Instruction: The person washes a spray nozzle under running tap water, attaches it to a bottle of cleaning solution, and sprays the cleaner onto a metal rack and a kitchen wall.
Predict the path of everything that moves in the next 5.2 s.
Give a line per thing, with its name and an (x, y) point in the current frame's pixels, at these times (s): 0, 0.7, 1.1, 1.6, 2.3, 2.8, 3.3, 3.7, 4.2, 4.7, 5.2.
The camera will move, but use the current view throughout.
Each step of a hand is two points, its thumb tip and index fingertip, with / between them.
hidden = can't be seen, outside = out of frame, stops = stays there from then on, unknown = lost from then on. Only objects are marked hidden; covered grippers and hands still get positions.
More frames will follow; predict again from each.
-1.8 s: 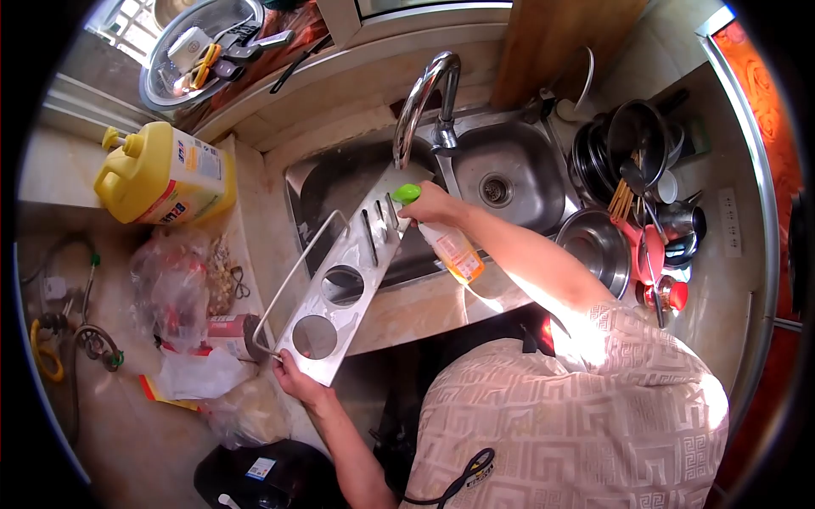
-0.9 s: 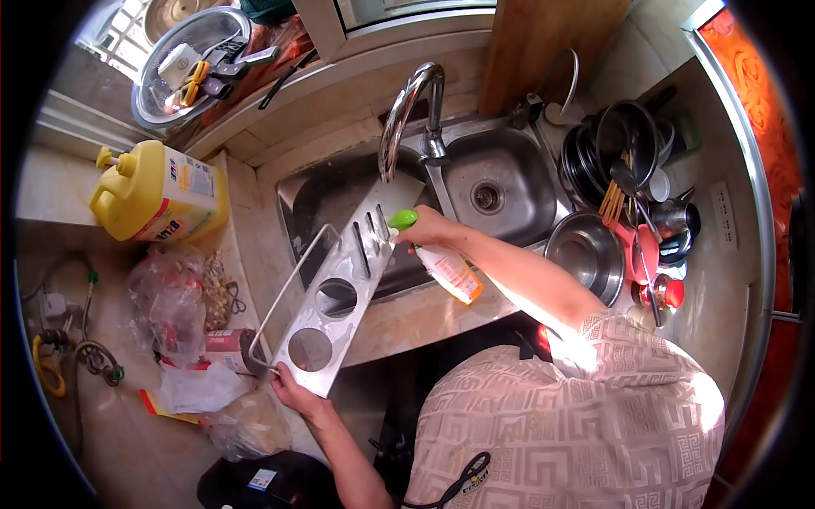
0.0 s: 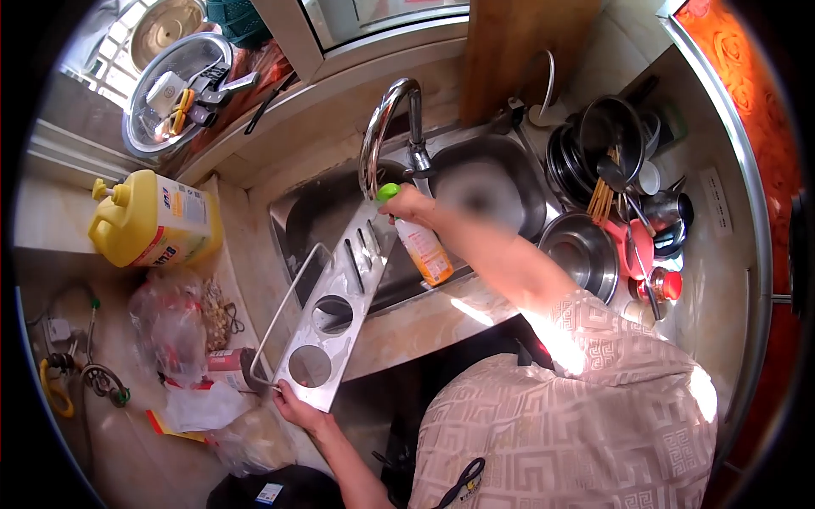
stainless steel utensil rack: (339, 299) (345, 300) (341, 323) (339, 328) (340, 330) (340, 333) (343, 336) (342, 336) (338, 329) (334, 300) (336, 292)
orange spray bottle with green nozzle: (418, 239) (424, 226) (405, 223) (407, 222) (396, 228) (390, 224) (393, 223) (395, 224) (396, 239) (421, 275) (456, 261)
left hand: (277, 383)/(281, 379) (285, 388)/(286, 378) (275, 403)/(277, 393) (272, 406)/(279, 397) (273, 411)/(282, 399) (274, 410)/(283, 399) (277, 413)/(289, 400) (277, 412)/(288, 399) (275, 403)/(274, 395) (280, 373)/(269, 362) (316, 386)/(315, 379)
right hand: (379, 213)/(386, 209) (382, 206)/(390, 202) (371, 215)/(376, 210) (367, 214)/(372, 205) (358, 219)/(365, 218) (353, 220)/(360, 218) (358, 221)/(364, 218) (361, 224)/(367, 219) (358, 235)/(363, 229) (375, 272)/(376, 263) (416, 245)/(417, 238)

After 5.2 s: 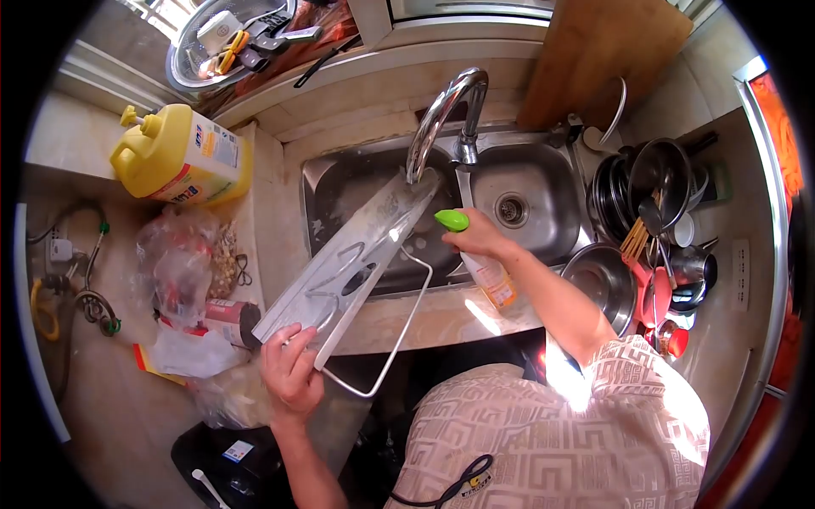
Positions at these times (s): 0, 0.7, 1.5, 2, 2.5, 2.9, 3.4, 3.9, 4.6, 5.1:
orange spray bottle with green nozzle: (481, 265) (451, 241) (469, 235) (466, 239) (461, 253) (469, 284) (528, 434) (562, 496) (587, 508) (606, 504)
left hand: (313, 360)/(313, 353) (304, 361)/(307, 352) (301, 362)/(297, 336) (297, 364)/(279, 332) (313, 381)/(292, 344) (309, 330)/(307, 303) (394, 283)/(419, 284) (507, 401)/(508, 403) (576, 457)/(571, 453) (591, 454)/(599, 447)
right hand: (446, 238)/(447, 231) (415, 220)/(420, 212) (423, 221)/(429, 213) (423, 216)/(432, 204) (436, 223)/(439, 210) (451, 265)/(455, 248) (510, 424)/(524, 414) (553, 489)/(569, 486) (596, 501)/(600, 503) (613, 500)/(618, 500)

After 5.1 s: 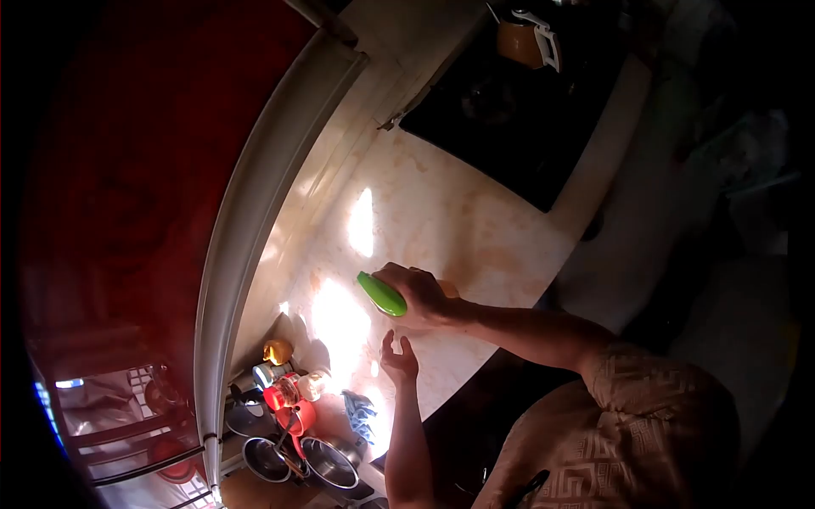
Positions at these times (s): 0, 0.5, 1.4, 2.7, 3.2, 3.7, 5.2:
orange spray bottle with green nozzle: (401, 293) (336, 264) (317, 290) (301, 301) (298, 327) (296, 350) (304, 346)
left hand: (403, 338)/(390, 331) (396, 316)/(381, 303) (400, 325)/(390, 317) (259, 330)/(251, 329) (243, 348)/(241, 339) (271, 342)/(271, 335) (239, 332)/(240, 327)
right hand: (380, 304)/(374, 286) (302, 280)/(302, 270) (285, 304)/(274, 292) (285, 313)/(274, 305) (264, 341)/(263, 328) (306, 342)/(286, 324) (285, 354)/(272, 332)

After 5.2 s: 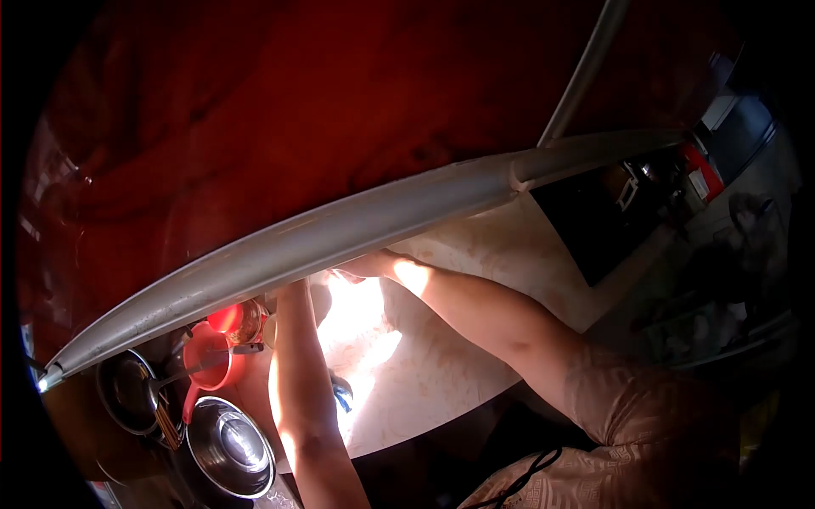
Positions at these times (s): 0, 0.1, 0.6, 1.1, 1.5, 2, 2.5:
orange spray bottle with green nozzle: (353, 275) (371, 272) (466, 255) (512, 244) (499, 202) (509, 160) (518, 132)
left hand: (285, 196)/(286, 195) (306, 193)/(306, 191) (477, 235)/(444, 209) (450, 279)/(432, 266) (476, 278)/(454, 267) (459, 296)/(442, 279) (453, 307)/(437, 291)
right hand: (321, 267)/(319, 233) (347, 263)/(348, 229) (452, 218)/(460, 225) (504, 221)/(517, 213) (484, 185)/(487, 175) (497, 138)/(505, 126) (514, 99)/(528, 83)

